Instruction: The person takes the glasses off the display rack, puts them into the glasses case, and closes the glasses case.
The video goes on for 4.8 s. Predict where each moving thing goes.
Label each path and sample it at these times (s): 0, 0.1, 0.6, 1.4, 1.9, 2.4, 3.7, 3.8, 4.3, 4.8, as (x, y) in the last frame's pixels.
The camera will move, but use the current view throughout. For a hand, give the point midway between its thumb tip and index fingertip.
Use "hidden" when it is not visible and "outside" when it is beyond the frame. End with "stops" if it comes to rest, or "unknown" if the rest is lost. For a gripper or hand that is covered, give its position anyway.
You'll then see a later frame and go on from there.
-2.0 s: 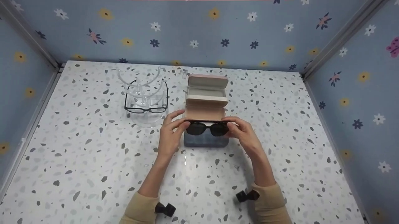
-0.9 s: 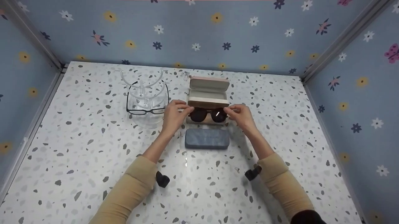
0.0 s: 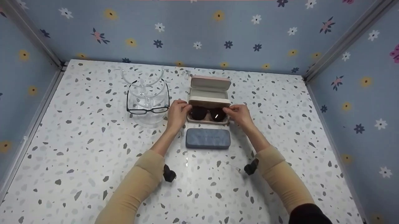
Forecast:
right hand: (219, 108) (220, 108) (220, 108) (220, 109) (220, 108) (220, 108) (220, 109) (220, 109) (221, 107) (222, 100)

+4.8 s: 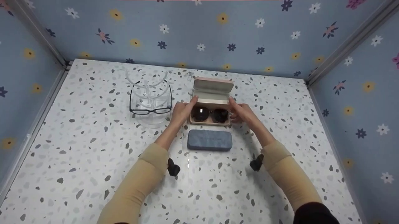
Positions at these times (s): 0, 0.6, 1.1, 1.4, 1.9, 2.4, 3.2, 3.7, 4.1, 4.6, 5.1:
left hand: (190, 100) (192, 101) (189, 107) (190, 104) (189, 104) (190, 111) (188, 111) (172, 113) (148, 106) (123, 99) (124, 101)
right hand: (225, 102) (221, 104) (221, 106) (221, 106) (221, 108) (219, 114) (221, 110) (215, 100) (195, 97) (174, 96) (167, 100)

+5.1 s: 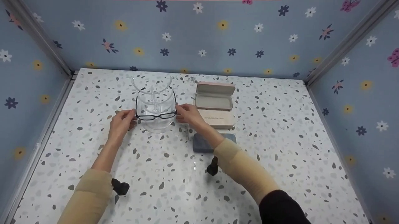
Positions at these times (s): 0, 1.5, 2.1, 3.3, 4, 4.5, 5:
black-framed eyeglasses: (156, 116) (176, 129) (195, 131) (215, 131) stops
left hand: (131, 108) (155, 131) (174, 133) (189, 118) (198, 121) (195, 122) (195, 121)
right hand: (172, 105) (185, 111) (204, 114) (229, 121) (236, 121) (232, 121) (231, 123)

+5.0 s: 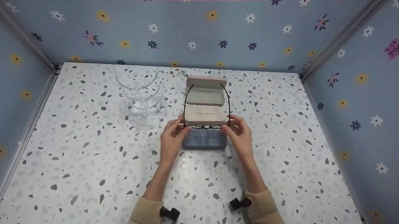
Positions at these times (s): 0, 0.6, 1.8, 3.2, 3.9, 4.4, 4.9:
black-framed eyeglasses: (206, 127) (206, 128) (207, 129) (204, 130) (205, 120) (208, 103) (207, 94)
left hand: (183, 118) (183, 119) (188, 121) (184, 124) (184, 112) (187, 96) (186, 88)
right hand: (220, 119) (221, 117) (222, 117) (216, 124) (218, 115) (220, 98) (217, 91)

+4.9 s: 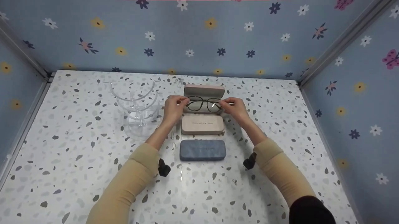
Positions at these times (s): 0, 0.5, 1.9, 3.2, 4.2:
left hand: (184, 97) (184, 97) (182, 87) (181, 94) (181, 101)
right hand: (215, 100) (213, 100) (217, 90) (214, 96) (211, 103)

